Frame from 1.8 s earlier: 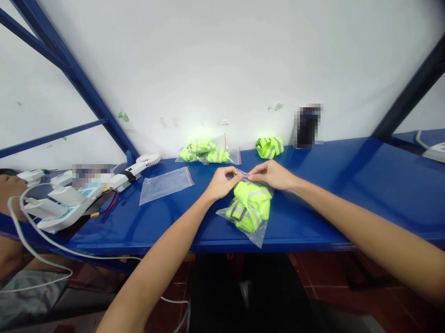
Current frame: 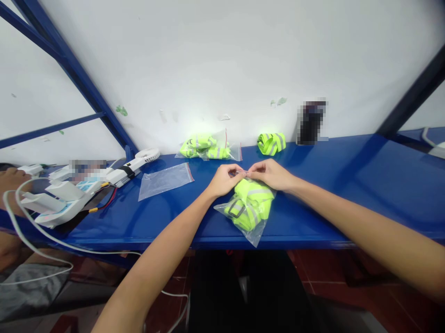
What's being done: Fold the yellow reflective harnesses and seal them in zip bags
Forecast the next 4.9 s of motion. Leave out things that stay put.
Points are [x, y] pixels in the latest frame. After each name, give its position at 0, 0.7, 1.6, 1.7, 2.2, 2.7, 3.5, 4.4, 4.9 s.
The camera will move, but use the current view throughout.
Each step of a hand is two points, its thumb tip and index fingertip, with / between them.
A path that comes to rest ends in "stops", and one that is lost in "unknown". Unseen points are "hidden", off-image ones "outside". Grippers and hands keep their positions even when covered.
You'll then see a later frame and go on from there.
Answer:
zip bag with yellow harness: [249, 205] [248, 205] [209, 132] stops
yellow reflective harness: [271, 143] [271, 143] [271, 143] [271, 143] [267, 145] [253, 166] [248, 185] [239, 206] [245, 211]
left hand: [248, 174]/[246, 176] [247, 175]/[243, 180] [189, 155]/[194, 157] [204, 160]/[207, 161] [219, 168]/[223, 169] [228, 168]/[233, 162] [241, 184]/[242, 170] [230, 160]/[233, 164] [234, 164]/[236, 158]
right hand: [247, 176]/[247, 179] [274, 186]/[284, 195] [228, 132]/[226, 128] [225, 137]/[223, 135] [275, 133]/[271, 133] [257, 157]/[252, 161] [249, 182]/[240, 169] [250, 176]/[245, 157] [257, 151]/[254, 160]

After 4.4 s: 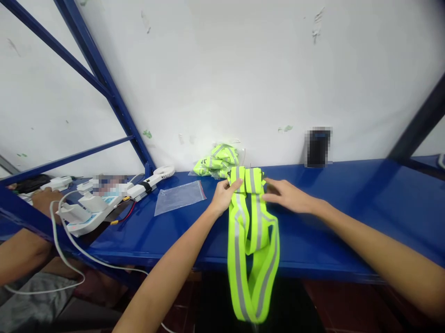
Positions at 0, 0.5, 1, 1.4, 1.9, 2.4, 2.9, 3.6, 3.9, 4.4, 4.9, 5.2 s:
yellow reflective harness: [251, 227] [257, 232] [262, 235] [264, 237] [266, 237] [263, 239] [263, 240] [263, 239] [264, 240] [259, 242] stops
left hand: [243, 181]/[245, 184] [247, 185]/[248, 178] [244, 184]/[245, 183] [247, 188]/[246, 190] [246, 199]/[257, 184] [252, 188]/[253, 183] [255, 193]/[253, 185] [260, 190]/[255, 181] [261, 191]/[256, 183] [251, 189]/[249, 184] [251, 184]/[252, 182] [252, 184]/[252, 182]
right hand: [262, 198]/[256, 178] [267, 174]/[265, 181] [262, 184]/[253, 182] [258, 193]/[252, 180] [260, 185]/[257, 181] [257, 189]/[255, 185] [263, 190]/[262, 172] [268, 189]/[262, 175] [265, 188]/[261, 178] [257, 191]/[259, 162] [259, 191]/[260, 172] [260, 187]/[260, 171]

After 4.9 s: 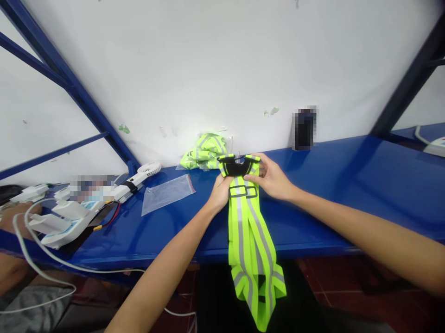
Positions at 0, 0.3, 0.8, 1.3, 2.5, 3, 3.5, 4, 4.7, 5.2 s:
yellow reflective harness: [249, 229] [249, 229] [251, 229] [251, 230] [254, 234] [251, 227] [247, 225] [241, 224] [249, 224] [247, 226]
left hand: [237, 173]/[239, 171] [239, 173]/[239, 171] [233, 168]/[241, 169] [246, 180]/[245, 175] [242, 179]/[241, 171] [238, 176]/[234, 170] [237, 175]/[235, 173] [240, 177]/[237, 172] [243, 184]/[242, 174] [237, 175]/[230, 164]
right hand: [245, 179]/[246, 160] [246, 176]/[246, 159] [248, 171]/[246, 157] [247, 173]/[250, 157] [254, 174]/[242, 170] [247, 183]/[241, 157] [246, 184]/[243, 155] [245, 185]/[242, 159] [251, 176]/[240, 164] [252, 182]/[238, 166]

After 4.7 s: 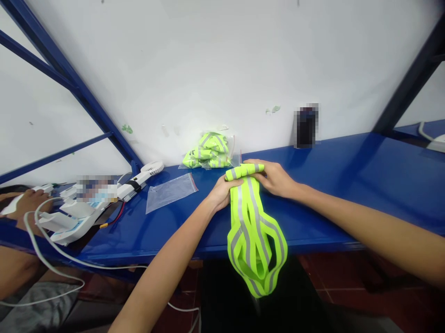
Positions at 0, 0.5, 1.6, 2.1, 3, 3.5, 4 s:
yellow reflective harness: [252, 221] [250, 223] [248, 217] [250, 219] [255, 217] [250, 210] [252, 208]
left hand: [246, 182]/[244, 172] [239, 173]/[232, 162] [240, 176]/[235, 167] [239, 178]/[233, 170] [238, 174]/[227, 158] stops
right hand: [253, 174]/[242, 162] [254, 180]/[240, 164] [247, 182]/[245, 159] [251, 171]/[243, 164] [250, 180]/[246, 172] [253, 172]/[247, 149] [246, 181]/[240, 169]

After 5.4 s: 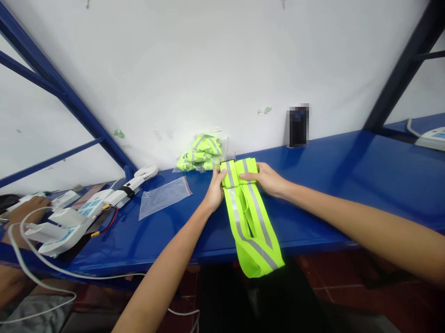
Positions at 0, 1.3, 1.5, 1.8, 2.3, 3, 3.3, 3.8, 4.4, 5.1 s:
yellow reflective harness: [249, 212] [245, 194] [243, 194] [238, 195] [235, 202] [237, 193] [234, 188] stops
left hand: [226, 170]/[228, 166] [245, 179]/[247, 173] [248, 184]/[248, 176] [245, 188]/[244, 183] [237, 183]/[237, 176] [227, 180]/[222, 162] [225, 188]/[207, 158] [219, 188]/[214, 162] [230, 184]/[226, 163] [224, 178]/[221, 162]
right hand: [240, 176]/[237, 170] [242, 164]/[240, 158] [241, 166]/[241, 160] [239, 174]/[239, 152] [240, 182]/[233, 169] [245, 171]/[237, 157] [239, 177]/[234, 172] [242, 186]/[230, 173] [239, 188]/[233, 169] [243, 175]/[232, 170]

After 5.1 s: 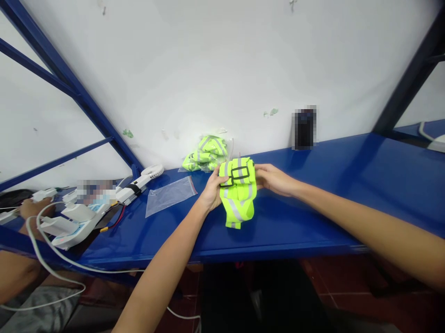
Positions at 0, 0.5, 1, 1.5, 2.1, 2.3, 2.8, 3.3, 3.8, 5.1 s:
yellow reflective harness: [238, 188] [244, 190] [240, 188] [243, 181] [244, 179] [243, 180] [240, 177] [242, 178] [242, 181] [246, 183]
left hand: [230, 178]/[227, 162] [237, 178]/[232, 162] [236, 180]/[224, 160] [230, 176]/[235, 165] [244, 182]/[244, 182] [246, 183]/[248, 182] [235, 173]/[237, 166] [247, 182]/[235, 166] [244, 184]/[225, 165] [242, 178]/[240, 182]
right hand: [249, 175]/[238, 171] [247, 179]/[242, 169] [252, 167]/[242, 168] [249, 164]/[245, 162] [252, 163]/[247, 160] [250, 165]/[249, 162] [248, 178]/[247, 169] [251, 180]/[239, 167] [253, 185]/[238, 177] [244, 182]/[241, 175]

